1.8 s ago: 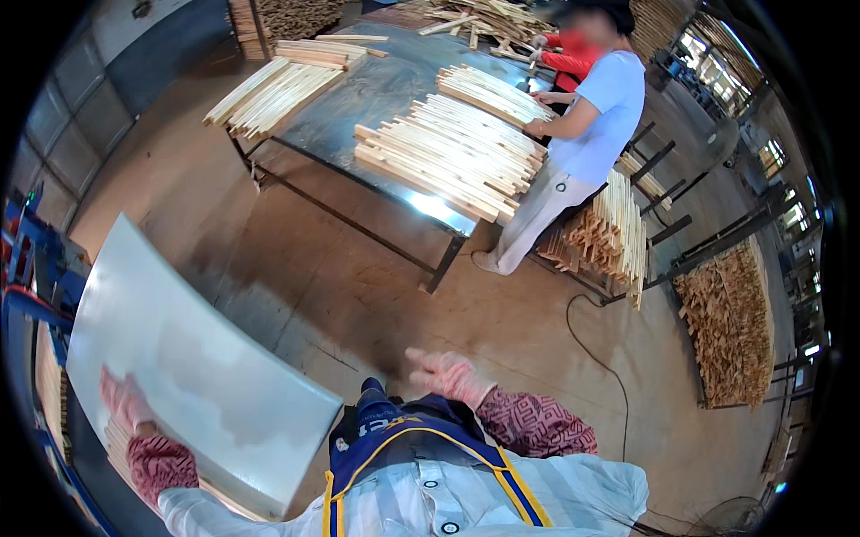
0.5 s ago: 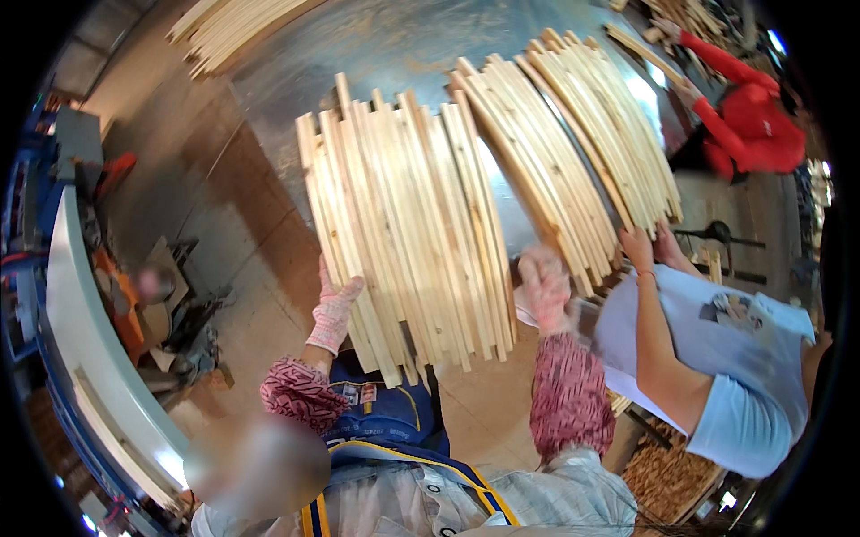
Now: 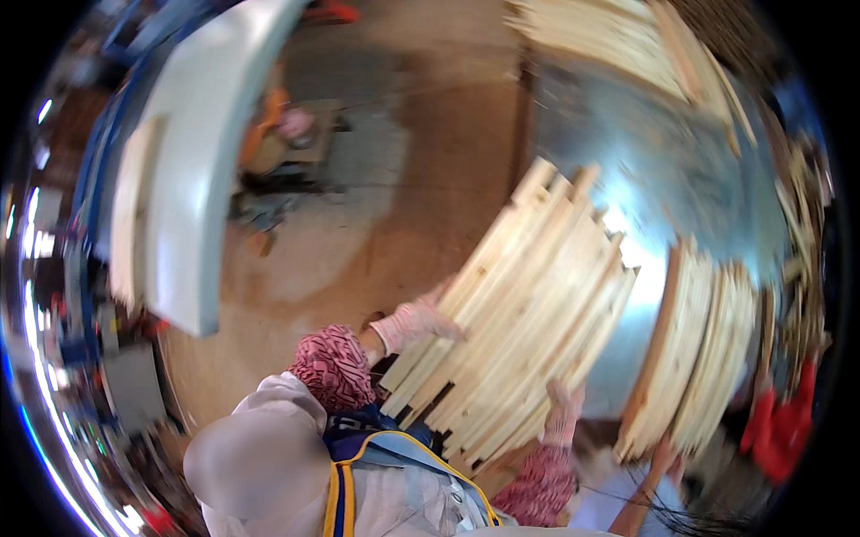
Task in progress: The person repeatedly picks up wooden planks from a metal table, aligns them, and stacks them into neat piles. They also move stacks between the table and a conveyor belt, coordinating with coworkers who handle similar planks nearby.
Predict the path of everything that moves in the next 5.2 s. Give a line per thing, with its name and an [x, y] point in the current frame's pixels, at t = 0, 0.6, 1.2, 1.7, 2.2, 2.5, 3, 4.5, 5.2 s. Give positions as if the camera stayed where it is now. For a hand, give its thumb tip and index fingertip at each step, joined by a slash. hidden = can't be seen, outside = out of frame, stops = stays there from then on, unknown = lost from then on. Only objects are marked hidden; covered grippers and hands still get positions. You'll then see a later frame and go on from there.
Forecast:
wide batch of wooden planks: [517, 315] [208, 202] [221, 203] [224, 159] [305, 176] [305, 176] [305, 176] [305, 170] [389, 159]
medium batch of wooden planks: [134, 212] [134, 212] [177, 169] hidden hidden hidden [154, 213] [199, 191] [225, 173]
narrow batch of wooden planks: [668, 346] [668, 346] [668, 346] [668, 346] [708, 320] [660, 301] [615, 252] [345, 192] [554, 164]
left hand: [469, 329]/[464, 274] [235, 208]/[229, 184] [141, 221]/[139, 223] [230, 128]/[213, 97] [580, 322]/[601, 286] [595, 331]/[592, 289] [560, 305]/[521, 222] [186, 206]/[167, 211] [381, 241]/[339, 204]
right hand: [568, 375]/[585, 361] [366, 186]/[396, 146] [253, 223]/[290, 205] [650, 312]/[666, 317] [676, 348]/[674, 356] [597, 336]/[621, 334] [592, 285]/[592, 247] [531, 217]/[543, 182] [524, 154]/[577, 109]

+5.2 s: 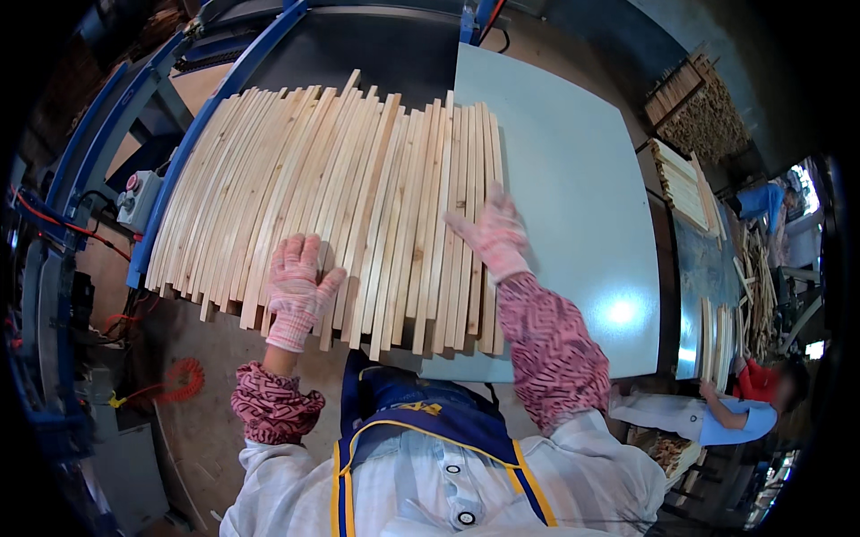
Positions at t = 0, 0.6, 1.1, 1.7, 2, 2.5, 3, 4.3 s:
wide batch of wooden planks: [352, 215] [354, 216] [398, 77] stops
medium batch of wooden planks: [222, 195] [221, 186] [270, 202] [270, 202] [270, 202] [270, 202] [270, 202] hidden
narrow batch of wooden planks: [473, 222] [499, 232] [572, 273] [581, 272] [574, 270] [526, 273] [476, 200] [438, 165]
left hand: [337, 273]/[310, 238] [333, 274]/[312, 243] [222, 234]/[189, 224] [188, 227]/[170, 223] [295, 238]/[269, 208] [509, 276]/[492, 235] [494, 190]/[481, 175] [580, 226]/[581, 206]
right hand: [454, 219]/[498, 186] [480, 226]/[515, 197] [561, 294]/[587, 266] [567, 305]/[591, 280] [553, 302]/[578, 278] [552, 297]/[548, 287] [541, 394]/[545, 394] [644, 335]/[648, 338]

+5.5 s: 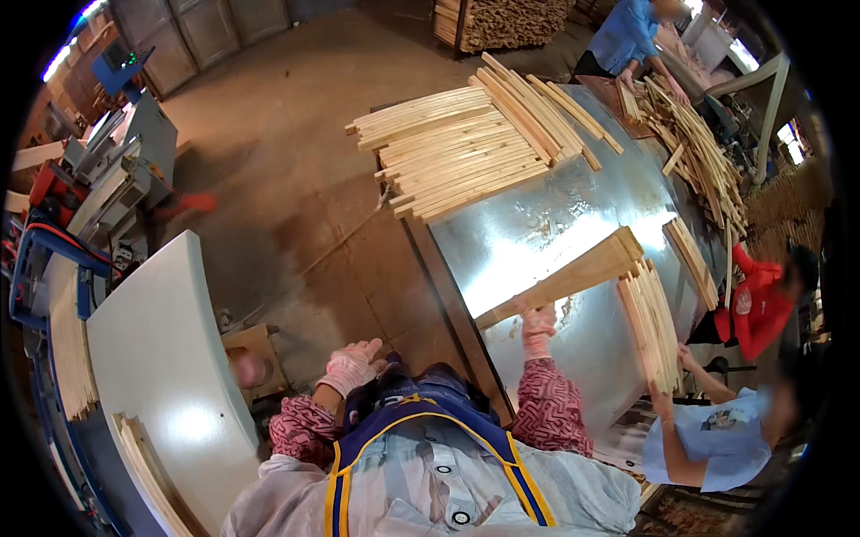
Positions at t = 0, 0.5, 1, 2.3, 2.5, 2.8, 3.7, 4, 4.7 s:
small bundle of wooden planks: [564, 279] [423, 241] [456, 146] [464, 155] stops
left hand: [387, 365]/[379, 342] [401, 267]/[401, 229] [399, 194]/[391, 185] [421, 150]/[426, 129] [417, 154]/[423, 128] [430, 160]/[435, 132] [486, 271]/[493, 246] [483, 278]/[489, 254] [455, 265]/[457, 248]
right hand: [516, 295]/[537, 282] [449, 266]/[449, 252] [459, 230]/[476, 211] [443, 235]/[452, 240] [444, 248]/[453, 252] [449, 269]/[457, 273] [522, 344]/[520, 348] [522, 336]/[522, 336] [497, 332]/[497, 333]

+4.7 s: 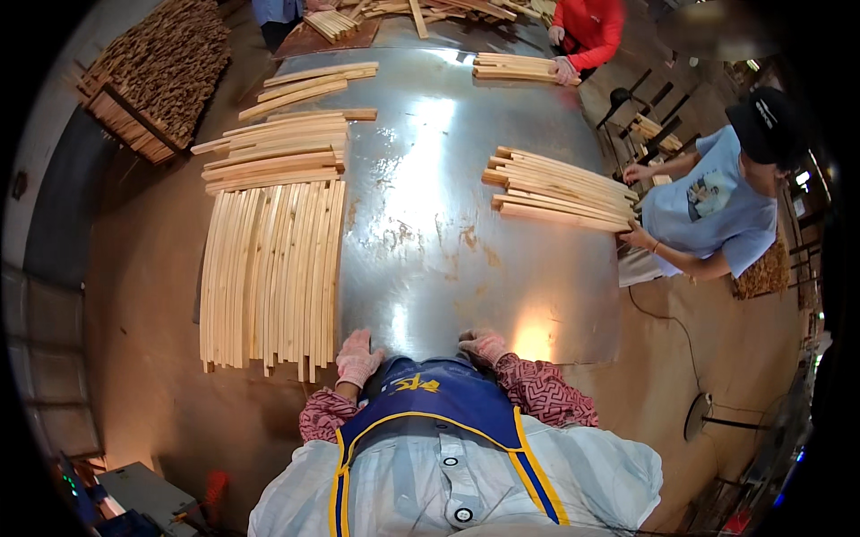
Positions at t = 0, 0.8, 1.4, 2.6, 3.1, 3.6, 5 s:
left hand: [382, 351]/[365, 332] [376, 349]/[365, 331] [372, 346]/[366, 333] [428, 331]/[434, 314] [425, 188]/[415, 131] [552, 137]/[586, 150] [334, 32]/[486, 13]
right hand: [463, 349]/[462, 341] [470, 346]/[466, 344] [467, 345]/[464, 340] [506, 380]/[520, 373] [647, 366]/[662, 358] [684, 283]/[681, 242] [761, 267]/[748, 194]

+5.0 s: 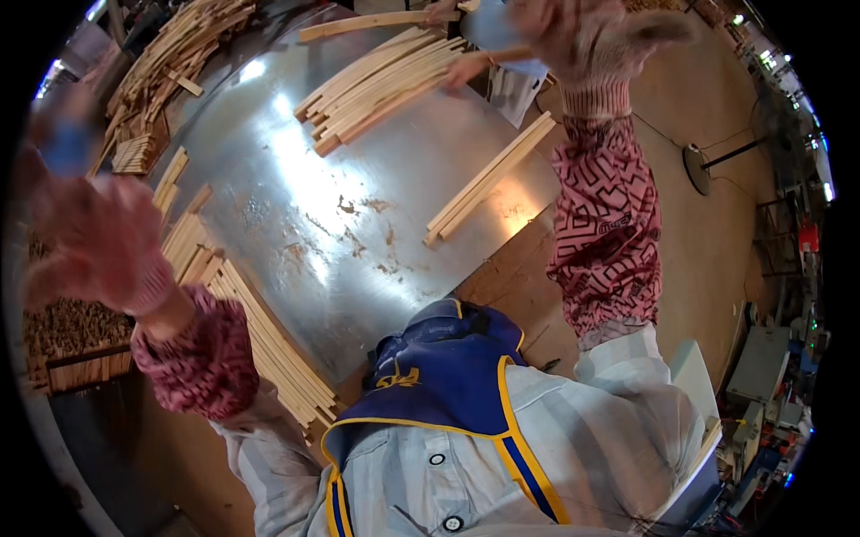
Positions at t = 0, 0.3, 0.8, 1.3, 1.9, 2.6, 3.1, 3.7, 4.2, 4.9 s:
small bundle of wooden planks: [489, 177] [489, 177] [483, 171] [455, 243] [571, 290] [681, 474] stops
left hand: [56, 277]/[84, 152] [267, 302]/[317, 290] [337, 306]/[362, 299] [429, 306]/[436, 292] [484, 360]/[483, 319] [571, 402]/[579, 372] [614, 419]/[620, 389] [437, 364]/[426, 342] [416, 333]/[408, 313] [389, 324]/[381, 308]
right hand: [652, 27]/outside [498, 169]/[514, 177] [453, 194]/[465, 189] [454, 269]/[438, 258] [530, 309]/[537, 292] [647, 495]/[660, 495] [666, 443]/[689, 443] [591, 331]/[608, 309] [522, 328]/[527, 310] [471, 323]/[476, 306]

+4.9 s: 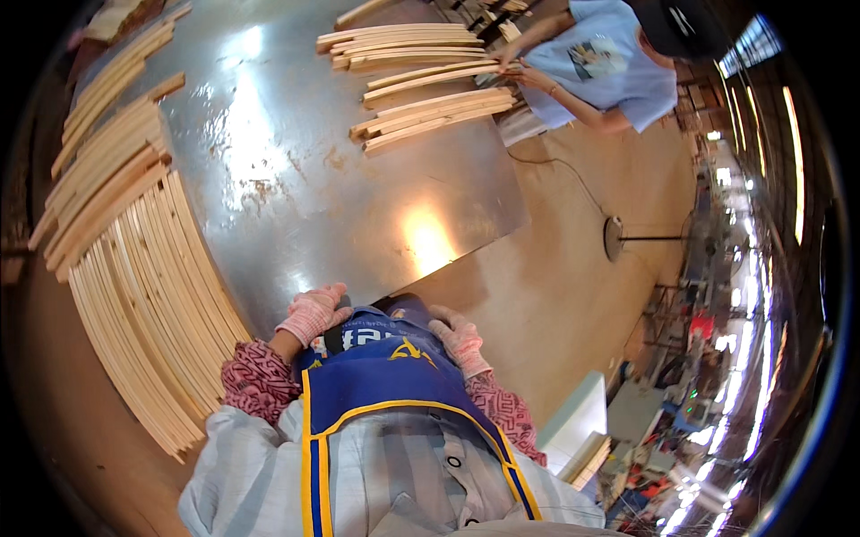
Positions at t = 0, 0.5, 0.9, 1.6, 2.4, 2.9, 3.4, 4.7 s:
small bundle of wooden planks: [437, 117] [437, 117] [437, 117] [492, 207] [588, 357] [586, 421] [580, 433] [570, 426]
left hand: [349, 312]/[339, 293] [369, 306]/[358, 279] [395, 279]/[386, 249] [453, 249]/[434, 229] [540, 367]/[544, 349] [541, 444]/[541, 424] [558, 418]/[566, 408] [533, 390]/[546, 384]
right hand: [433, 324]/[436, 308] [424, 315]/[422, 300] [428, 316]/[430, 303] [460, 249]/[462, 250] [531, 363]/[541, 376] [537, 454]/[539, 457] [530, 463]/[540, 474] [513, 386]/[519, 390]

